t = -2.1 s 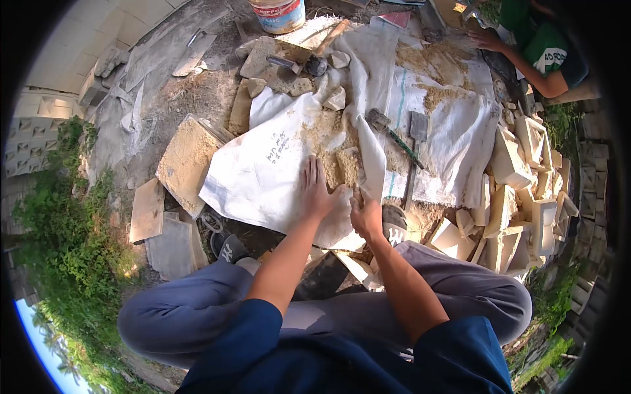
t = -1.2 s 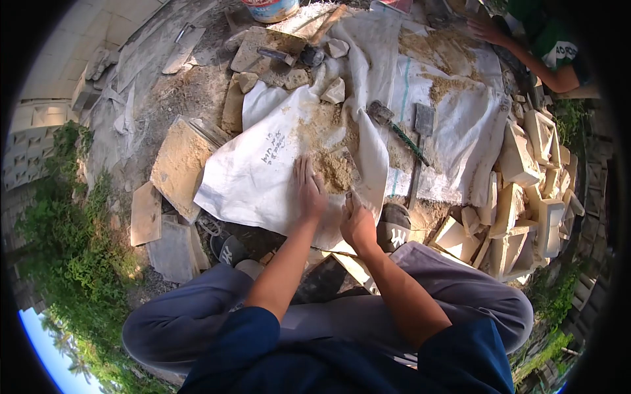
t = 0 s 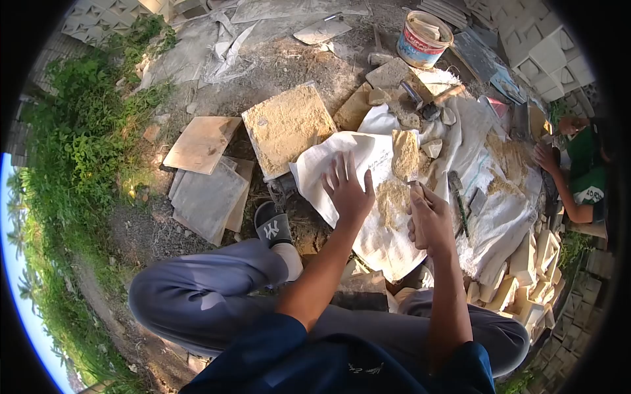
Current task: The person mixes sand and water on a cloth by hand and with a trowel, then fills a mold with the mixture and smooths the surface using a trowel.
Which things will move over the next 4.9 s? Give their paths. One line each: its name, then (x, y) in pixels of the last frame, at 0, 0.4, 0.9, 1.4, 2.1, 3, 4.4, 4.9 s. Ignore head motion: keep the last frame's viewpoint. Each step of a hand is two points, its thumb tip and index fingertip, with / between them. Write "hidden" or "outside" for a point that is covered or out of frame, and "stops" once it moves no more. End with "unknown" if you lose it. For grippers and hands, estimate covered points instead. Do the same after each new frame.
wooden-handled trowel: (409, 175) (367, 146) (365, 144) (347, 143) (341, 147) (295, 160) (323, 141) (322, 105)
left hand: (367, 172)/(349, 153) (351, 158)/(329, 135) (365, 201)/(366, 181) (296, 149)/(289, 129) (243, 151)/(240, 138) (235, 163)/(248, 146) (240, 138)/(248, 134) (239, 136)/(245, 130)
right hand: (414, 193)/(411, 188) (368, 160)/(365, 156) (365, 155)/(364, 148) (340, 163)/(343, 147) (328, 161)/(334, 153) (282, 175)/(286, 164) (309, 141)/(313, 133) (307, 106)/(308, 100)

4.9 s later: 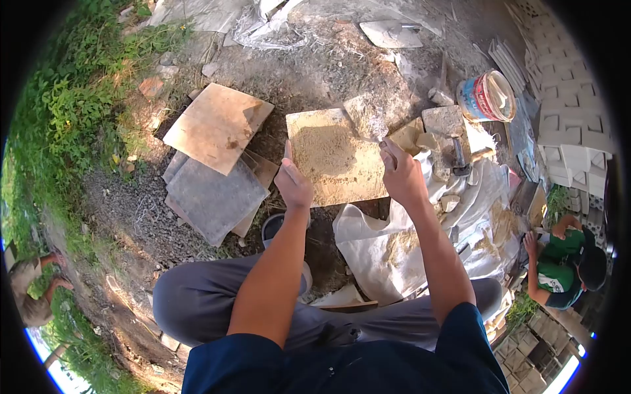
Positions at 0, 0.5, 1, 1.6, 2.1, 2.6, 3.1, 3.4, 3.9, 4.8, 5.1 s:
wooden-handled trowel: (378, 136) (349, 176) (339, 154) (330, 179) (406, 190) (391, 195) (391, 195) (391, 195) (391, 195) hidden hidden
square metal tamping plate with handle: (449, 137) (449, 137) (449, 137) (449, 137) (449, 137) (449, 137) (449, 137) (449, 137) (449, 132) (359, 175) (342, 167)
left hand: (287, 157)/(290, 142) (281, 161)/(289, 146) (266, 170)/(287, 152) (264, 172)/(282, 157) (314, 159)/(285, 140) (314, 158)/(287, 139) (316, 156)/(285, 138) (318, 157)/(287, 139) (320, 156)/(288, 136) (285, 153)/(282, 141) (264, 165)/(287, 149)
right hand: (382, 157)/(381, 145) (367, 207)/(364, 192) (352, 188)/(349, 179) (335, 204)/(334, 194) (403, 215)/(409, 213) (446, 238)/(445, 234) (439, 238)/(437, 234) (426, 221)/(425, 215) (448, 143)/(457, 135) (367, 176)/(378, 182) (351, 164)/(360, 172)

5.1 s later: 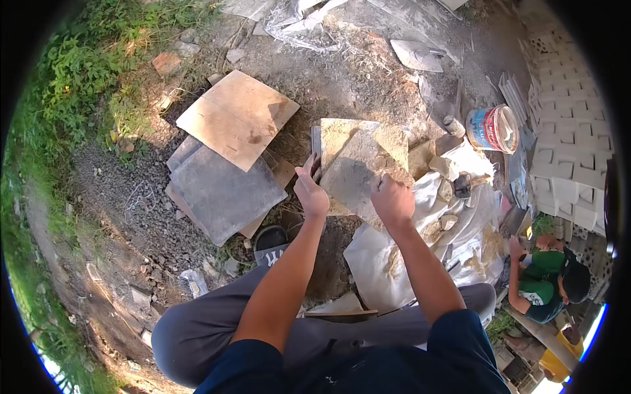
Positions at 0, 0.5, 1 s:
square metal tamping plate with handle: (367, 178) (359, 159) (406, 197)
right hand: (379, 178)/(384, 186) (373, 158)/(377, 166) (412, 193)/(417, 202)

